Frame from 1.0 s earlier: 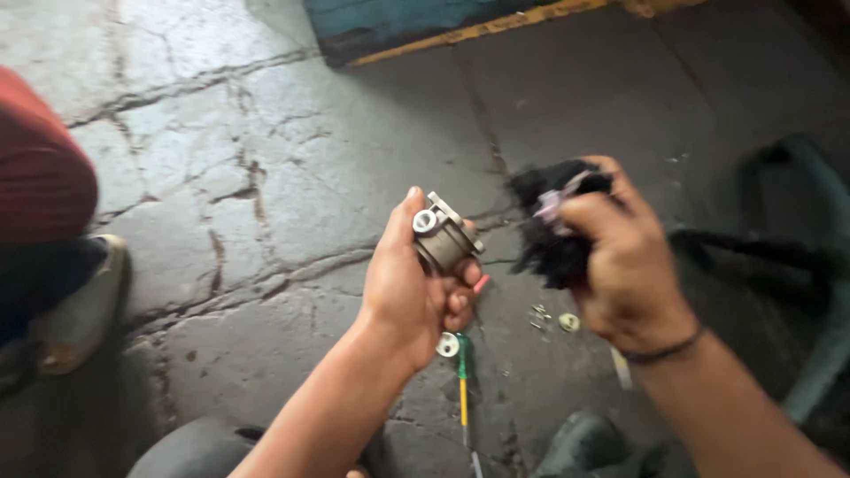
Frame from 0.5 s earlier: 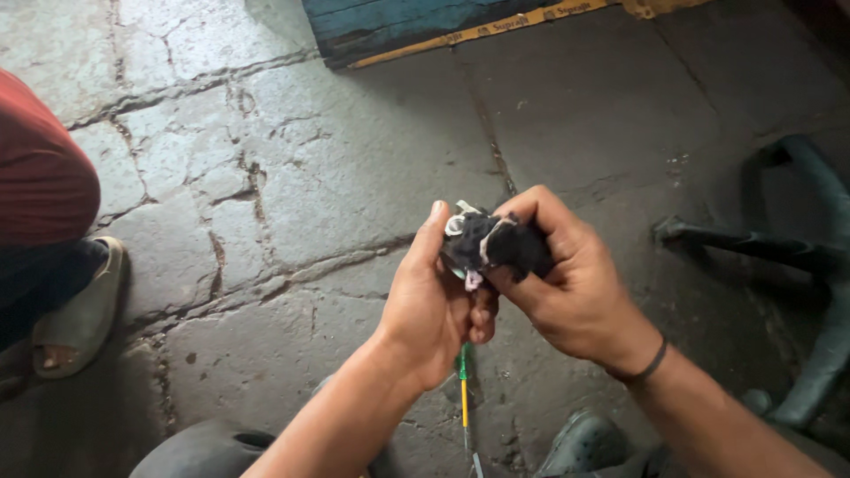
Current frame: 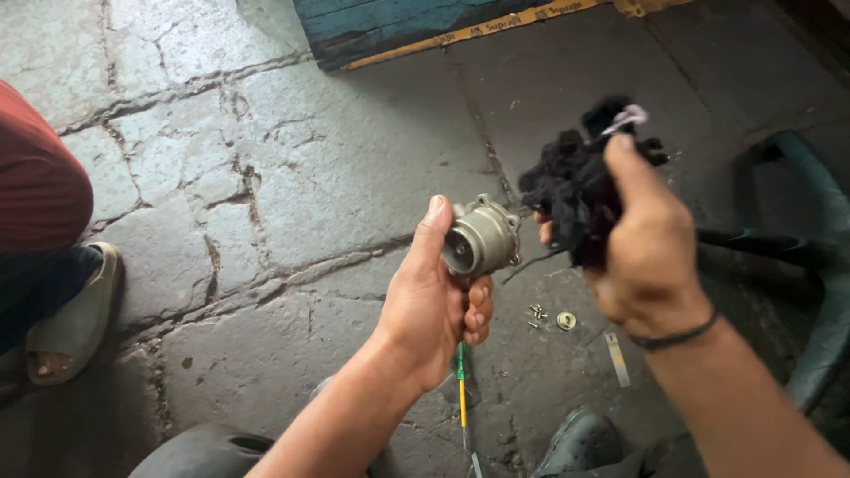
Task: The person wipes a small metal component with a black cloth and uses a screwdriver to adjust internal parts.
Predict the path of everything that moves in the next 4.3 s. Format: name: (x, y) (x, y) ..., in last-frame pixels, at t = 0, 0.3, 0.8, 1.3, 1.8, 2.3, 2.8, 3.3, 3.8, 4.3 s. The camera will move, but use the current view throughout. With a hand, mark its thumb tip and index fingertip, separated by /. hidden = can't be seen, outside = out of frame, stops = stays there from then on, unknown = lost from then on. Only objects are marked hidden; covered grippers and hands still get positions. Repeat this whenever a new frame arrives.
small cylindrical metal component: (479, 238) (473, 248) (468, 252) (456, 242) (440, 245) (432, 240) (436, 252) (478, 266) (467, 261) (458, 256)
black cloth rag: hidden hidden hidden (571, 205) hidden hidden (539, 247) (621, 204) (495, 268) (551, 258)
left hand: (435, 202)/(491, 264) (438, 206)/(474, 284) (447, 212)/(487, 269) (437, 201)/(461, 217) (441, 204)/(452, 230) (452, 214)/(420, 209) (395, 192)/(455, 228) (438, 218)/(478, 228) (414, 192)/(466, 228) (452, 194)/(452, 215)
right hand: (606, 151)/(556, 162) (511, 235)/(506, 210) (542, 217)/(528, 201) (611, 164)/(575, 165) (491, 247)/(484, 216) (515, 229)/(480, 251) (538, 230)/(532, 201) (622, 156)/(611, 154) (482, 248)/(482, 220) (541, 239)/(577, 223)

